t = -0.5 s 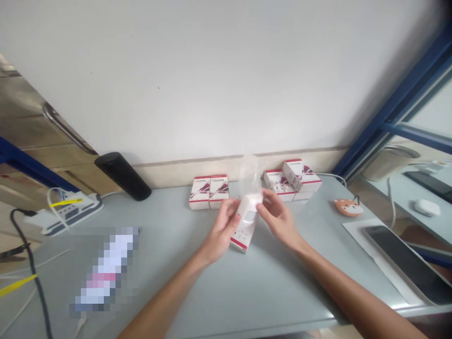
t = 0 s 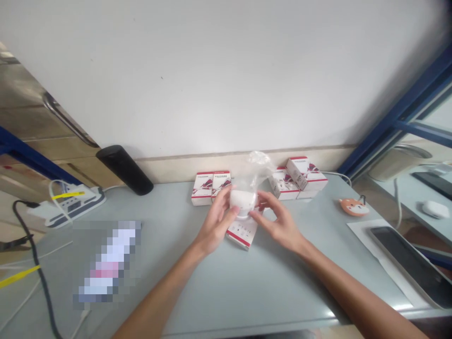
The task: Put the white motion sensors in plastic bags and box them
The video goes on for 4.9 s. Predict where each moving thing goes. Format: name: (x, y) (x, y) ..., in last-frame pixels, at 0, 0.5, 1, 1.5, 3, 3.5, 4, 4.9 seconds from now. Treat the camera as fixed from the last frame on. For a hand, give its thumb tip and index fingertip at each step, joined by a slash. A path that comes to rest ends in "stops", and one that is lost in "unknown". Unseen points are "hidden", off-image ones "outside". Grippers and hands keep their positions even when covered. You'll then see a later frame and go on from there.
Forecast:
clear plastic bag: (251, 179) (250, 186) (248, 194) (247, 198) (241, 204) (245, 204) (253, 201) (252, 210)
left hand: (237, 206)/(236, 188) (243, 212)/(242, 196) (247, 225)/(245, 204) (242, 219)/(240, 202) (236, 200)/(243, 196) (235, 198)/(240, 190) (238, 201)/(220, 180) (247, 218)/(243, 204)
right hand: (252, 213)/(251, 194) (255, 207)/(253, 196) (252, 213)/(250, 195) (247, 222)/(243, 205) (261, 209)/(267, 213) (255, 218)/(266, 190) (276, 206)/(272, 202) (268, 199)/(264, 206)

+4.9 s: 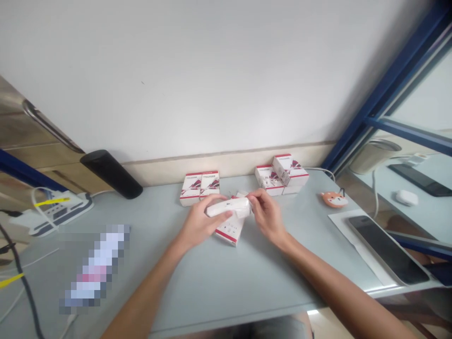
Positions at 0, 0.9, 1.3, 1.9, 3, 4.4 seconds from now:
white motion sensor: (228, 208) (235, 202) (227, 210) (235, 214) (247, 183) hidden
clear plastic bag: (236, 207) (239, 203) (232, 212) (236, 211) (247, 181) (236, 207)
white and red sensor box: (230, 228) (230, 228) (230, 228) (230, 228) (236, 211) (233, 210)
left hand: (230, 215)/(228, 202) (220, 196)/(215, 214) (212, 195)/(213, 209) (228, 209)/(228, 210) (239, 217)/(225, 191) (240, 221)/(227, 201)
right hand: (250, 196)/(248, 203) (255, 201)/(258, 194) (244, 220)/(242, 218) (227, 234)/(222, 208) (251, 199)/(245, 181) (247, 210)/(251, 214)

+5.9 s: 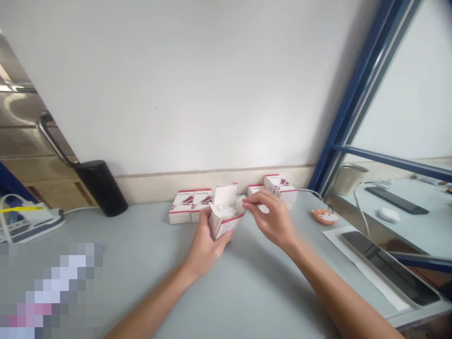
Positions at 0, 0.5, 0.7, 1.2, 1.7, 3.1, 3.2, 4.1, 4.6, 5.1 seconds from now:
white and red sensor box: (226, 218) (224, 219) (220, 220) (223, 218) (226, 222) (229, 220) (228, 222) (227, 223) (227, 226) (231, 227)
small white mounting bracket: hidden hidden hidden (263, 198) (262, 200) (227, 212) (227, 214) hidden hidden hidden
left hand: (230, 229)/(217, 210) (230, 228)/(217, 209) (230, 227)/(216, 209) (229, 225)/(215, 208) (230, 226)/(217, 208) (236, 234)/(232, 213) (235, 234)/(232, 215) (222, 221)/(228, 203) (223, 223)/(229, 212) (229, 229)/(219, 208)
right hand: (246, 203)/(244, 207) (242, 211)/(238, 215) (236, 219)/(233, 216) (261, 199)/(255, 191) (260, 203)/(257, 199) (243, 222)/(234, 219) (240, 223)/(231, 222) (233, 220)/(226, 206) (232, 222)/(245, 196) (241, 215)/(237, 208)

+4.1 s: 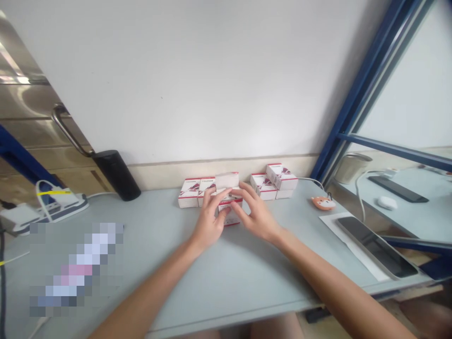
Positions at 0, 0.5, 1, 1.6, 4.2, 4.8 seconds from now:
white and red sensor box: (230, 207) (229, 210) (233, 211) (231, 210) (190, 183) (192, 181)
left hand: (225, 206)/(231, 189) (227, 207)/(231, 197) (231, 212)/(223, 194) (230, 210)/(227, 198) (179, 187)/(187, 188) (198, 198)/(197, 184)
right hand: (235, 204)/(229, 192) (235, 206)/(246, 183) (242, 200)/(239, 194) (239, 198)/(239, 201) (254, 194)/(257, 179) (258, 188)/(257, 180)

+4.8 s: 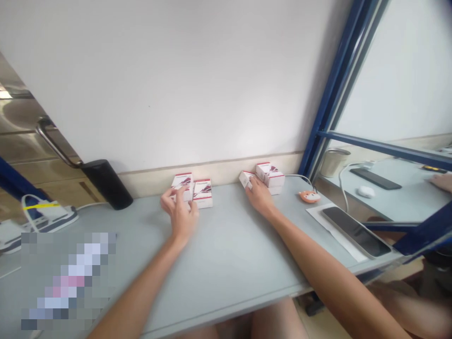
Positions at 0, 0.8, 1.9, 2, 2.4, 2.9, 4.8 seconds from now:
white and red sensor box: (247, 181) hidden (218, 210) (219, 210) (219, 209) (208, 212) (217, 217)
left hand: (190, 201)/(188, 188) (211, 200)/(200, 185) (223, 213)/(215, 191) (224, 214)/(216, 192) (231, 221)/(230, 203) (228, 216)/(223, 200) (223, 207)/(208, 197)

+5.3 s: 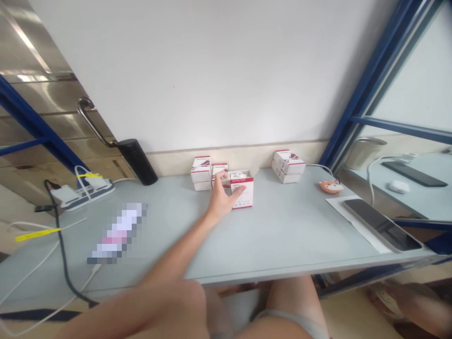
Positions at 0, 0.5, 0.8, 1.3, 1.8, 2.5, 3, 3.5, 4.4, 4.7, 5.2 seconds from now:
white and red sensor box: (242, 190) (241, 189) (241, 188) (229, 184) (230, 181) (235, 182) (233, 179) (237, 179) (239, 189) (238, 187) (239, 180)
small white mounting bracket: hidden hidden (243, 181) (235, 179) (256, 156) (261, 180) (258, 178) (258, 183) hidden hidden hidden

